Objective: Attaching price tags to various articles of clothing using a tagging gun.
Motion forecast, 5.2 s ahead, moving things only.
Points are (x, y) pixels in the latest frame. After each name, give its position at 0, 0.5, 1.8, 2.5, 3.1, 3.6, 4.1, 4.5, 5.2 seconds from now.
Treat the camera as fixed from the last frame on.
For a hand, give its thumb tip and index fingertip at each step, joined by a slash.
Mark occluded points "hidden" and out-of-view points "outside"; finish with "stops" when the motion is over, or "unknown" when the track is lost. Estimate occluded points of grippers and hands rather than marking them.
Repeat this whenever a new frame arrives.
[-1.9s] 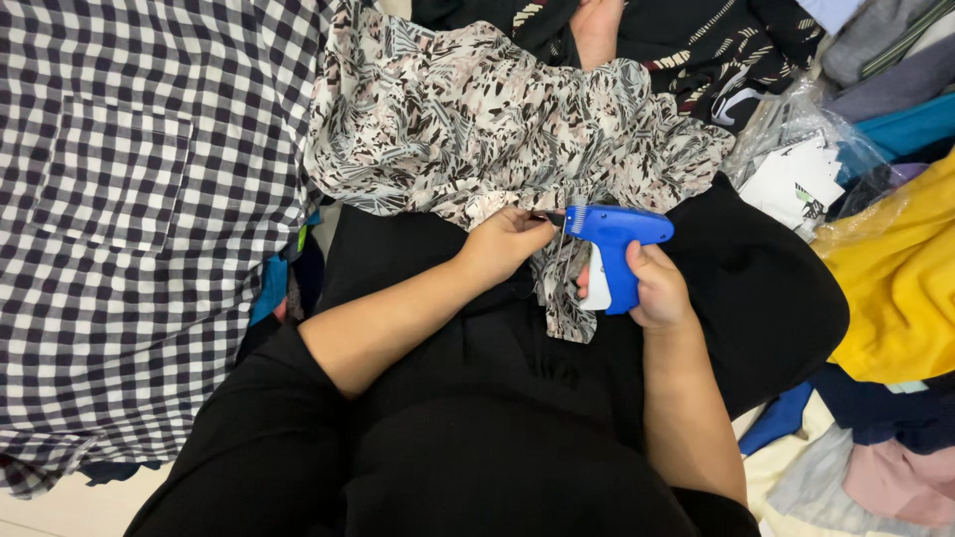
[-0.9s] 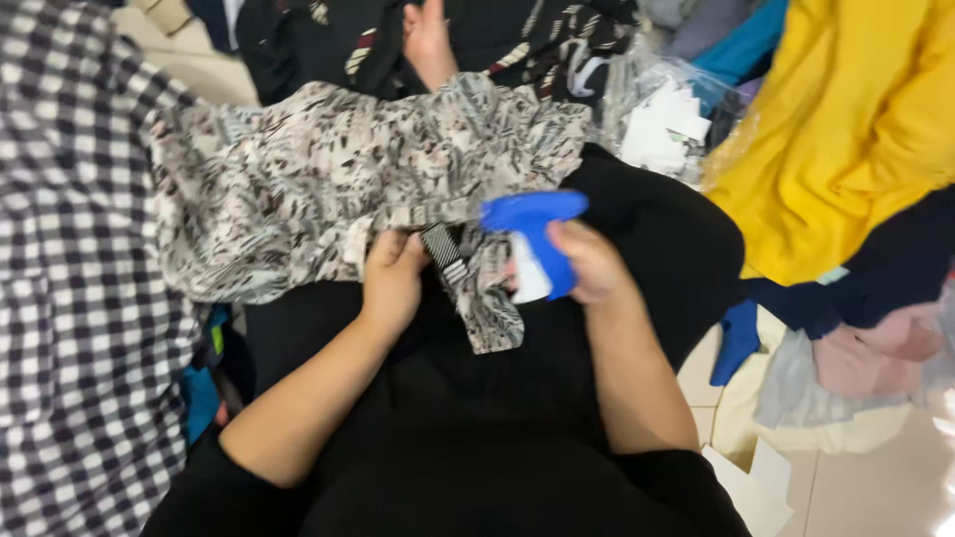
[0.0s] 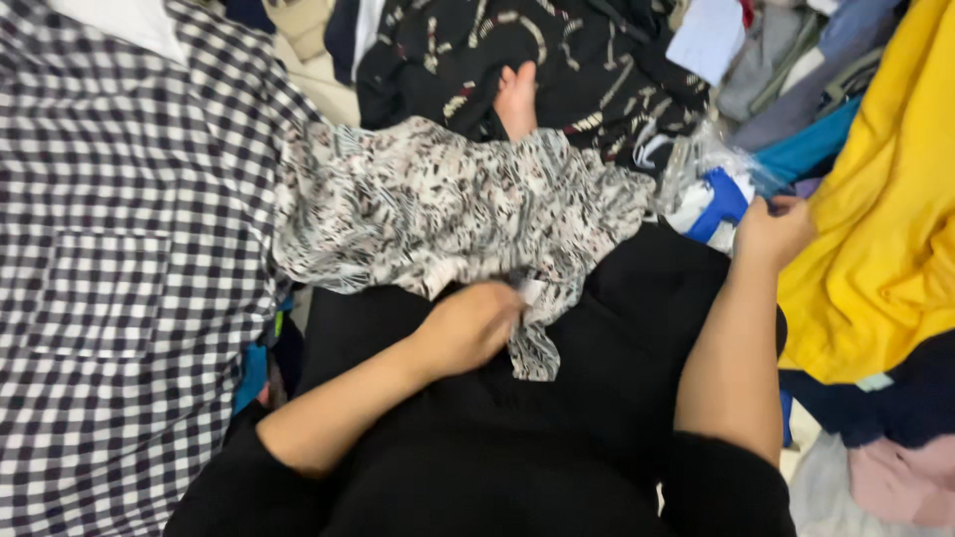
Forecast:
light leaf-print blouse on hanger: (463, 209) (481, 194) outside (103, 248) (68, 266) stops
left hand: (515, 328)/(525, 311) (436, 274)/(440, 262) (471, 292)/(479, 256) outside (356, 333)/(351, 321) (560, 350)/(549, 320) (557, 346)/(543, 341) (509, 266)/(504, 267) (486, 339)/(469, 313)
right hand: (767, 203)/(777, 206) (595, 258)/(581, 234) (910, 83)/outside (92, 96)/(95, 45) (573, 199)/(612, 215) (570, 251)/(577, 254) (552, 262)/(552, 259) (562, 267)/(596, 274) (489, 301)/(502, 287)

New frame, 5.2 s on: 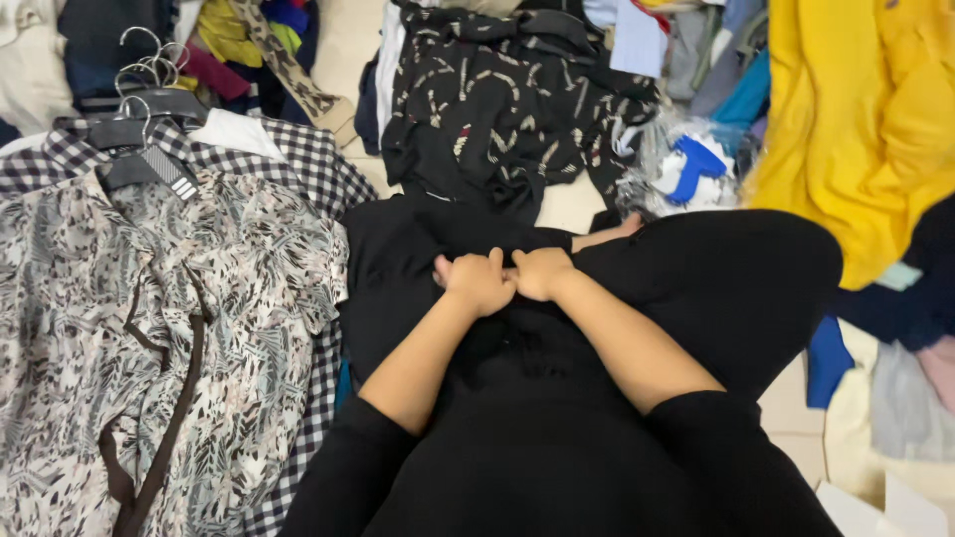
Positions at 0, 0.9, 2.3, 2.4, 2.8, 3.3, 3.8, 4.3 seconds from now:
black patterned top on hanger: (507, 112) (509, 89) (532, 148) (537, 147) (516, 116) (503, 133) (490, 177) (497, 176)
left hand: (507, 285)/(491, 275) (487, 153)/(429, 144) (503, 123)/(486, 111) (506, 127)/(499, 118) (430, 130)/(436, 111) (406, 167)/(401, 147) (469, 195)/(464, 171) (462, 196)/(452, 171)
right hand: (510, 281)/(520, 272) (530, 238)/(537, 241) (550, 226)/(560, 228) (552, 226)/(560, 227) (574, 183)/(587, 163) (639, 162)/(641, 137) (621, 207)/(624, 192) (612, 194)/(619, 183)

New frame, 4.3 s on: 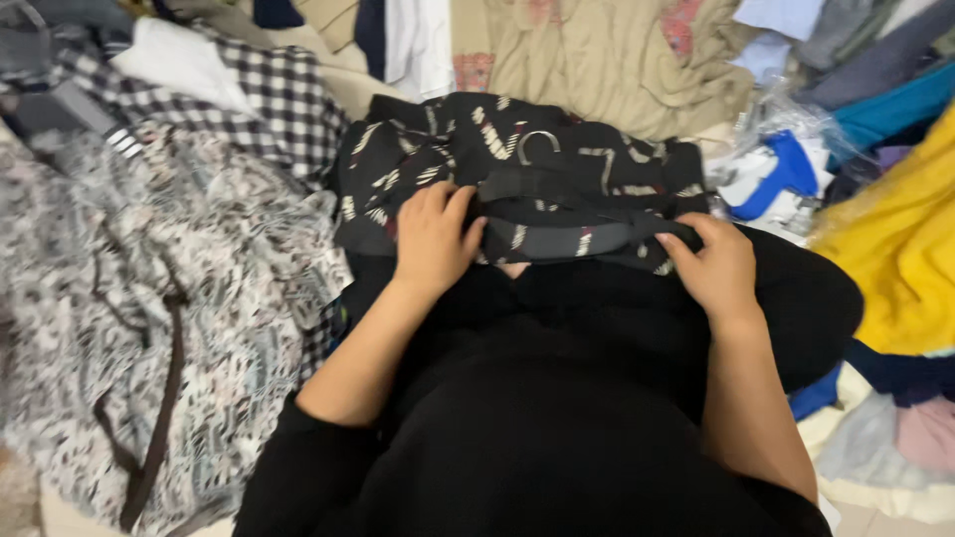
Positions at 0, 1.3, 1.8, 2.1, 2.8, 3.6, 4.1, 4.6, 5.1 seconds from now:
black patterned top on hanger: (530, 182) (536, 177) (525, 188) (528, 184) (499, 173) (484, 181) (483, 176) stops
striped price tag: hidden hidden (777, 154) (789, 166) (615, 248) (495, 298) (449, 314) (575, 227) (528, 236)
left hand: (481, 231)/(473, 199) (484, 216)/(472, 199) (479, 220)/(467, 204) (481, 220)/(471, 199) (458, 224)/(471, 212) (457, 234)/(447, 224) (464, 231)/(468, 227) (483, 248)/(499, 220) (495, 236)/(503, 218)
right hand: (664, 247)/(678, 232) (760, 178)/(769, 177) (743, 178)/(772, 182) (804, 153)/(828, 158) (618, 229)/(607, 222) (487, 308)/(478, 301) (443, 327)/(443, 321) (554, 235)/(562, 216) (508, 241)/(512, 235)

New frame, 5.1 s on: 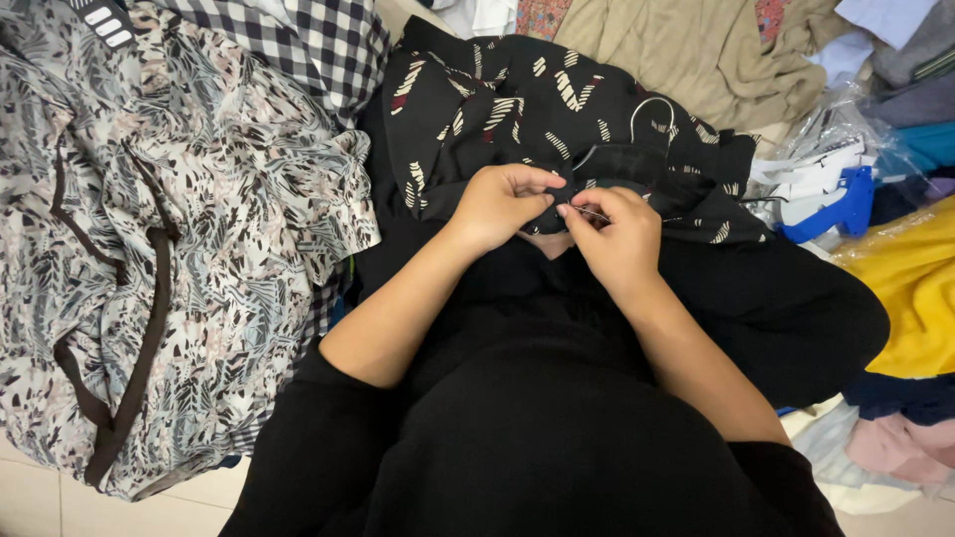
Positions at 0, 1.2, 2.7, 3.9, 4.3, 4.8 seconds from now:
blue tagging gun: (843, 207) (843, 207) (886, 192) (635, 221) (601, 243) (634, 253)
black patterned top on hanger: (552, 134) (567, 124) (588, 148) (520, 129) stops
striped price tag: (592, 215) (603, 208) (548, 198) (553, 202) (551, 230) (567, 234)
left hand: (552, 208)/(565, 189) (558, 196)/(560, 194) (546, 202)/(536, 197) (558, 211)/(561, 195) (560, 225)/(563, 214) (545, 214)/(555, 187)
right hand: (568, 216)/(576, 211) (595, 205)/(597, 188) (848, 169)/(852, 201) (610, 245)/(625, 240) (589, 249)/(568, 246) (652, 251)/(601, 234)

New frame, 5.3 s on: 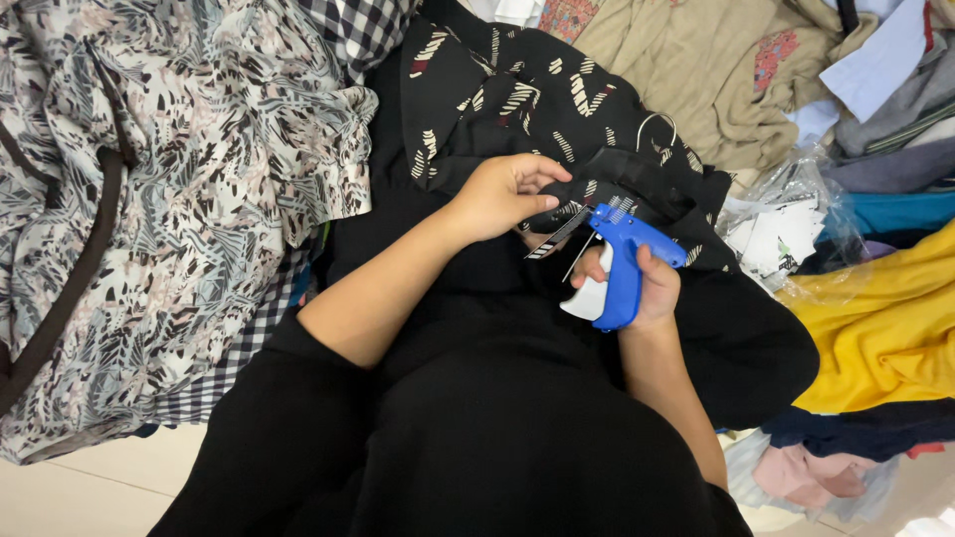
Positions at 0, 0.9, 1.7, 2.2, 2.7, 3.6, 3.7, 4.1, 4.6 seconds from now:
blue tagging gun: (625, 260) (612, 257) (604, 259) (620, 261) (620, 261) (603, 256) stops
striped price tag: (558, 236) (543, 234) (538, 237) (553, 237) (549, 240) (539, 239) (545, 247) stops
left hand: (557, 211)/(571, 183) (556, 217)/(570, 185) (547, 221)/(564, 202) (553, 219)/(565, 195) (552, 215)/(565, 198) (555, 220)/(563, 204) stops
right hand: (643, 258)/(593, 256) (630, 250)/(583, 259) (621, 250)/(577, 259) (636, 257)/(590, 251) (633, 261)/(586, 256) (625, 244)/(574, 258) (619, 247)/(570, 268) (602, 257)/(566, 261) (601, 261)/(575, 268)

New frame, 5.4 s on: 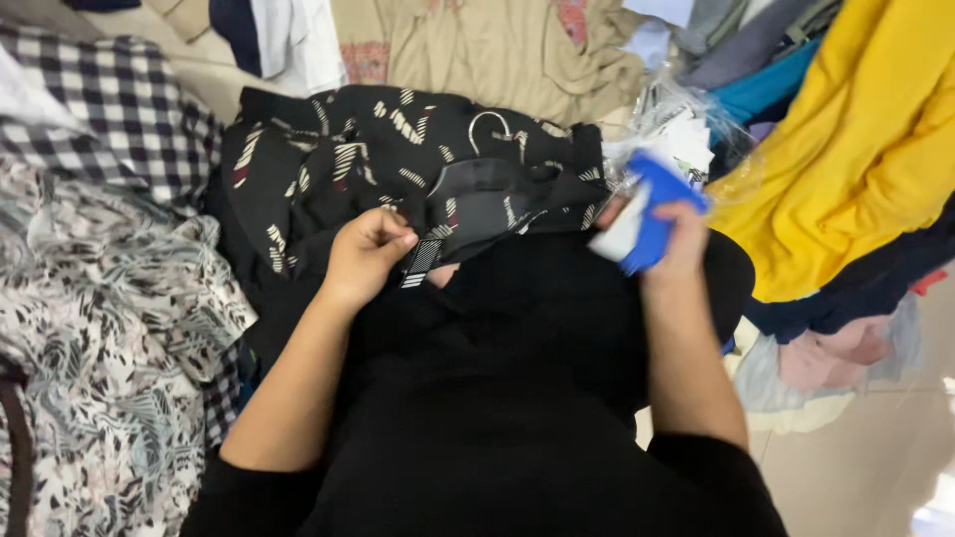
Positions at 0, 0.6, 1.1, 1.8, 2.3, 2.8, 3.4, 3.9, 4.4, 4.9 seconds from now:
blue tagging gun: (654, 206) (678, 150) stops
black patterned top on hanger: (410, 172) (429, 178) (463, 183) (576, 29) (565, 110) outside outside outside outside outside
striped price tag: (422, 260) (428, 274) (507, 199) outside hidden hidden hidden outside hidden hidden
left hand: (416, 247)/(409, 242) (386, 245)/(379, 214) (285, 183)/(276, 163) (403, 172)/(324, 61) (393, 238)/(410, 212) outside outside outside outside (248, 221)/(221, 173)
right hand: (654, 222)/(624, 181) (723, 153)/(729, 154) (601, 167)/(605, 148) (802, 173)/(841, 143) (884, 197)/(837, 166) (156, 148)/(131, 61) (68, 178)/(13, 119) outside (183, 161)/(154, 58) (506, 156)/(517, 132)

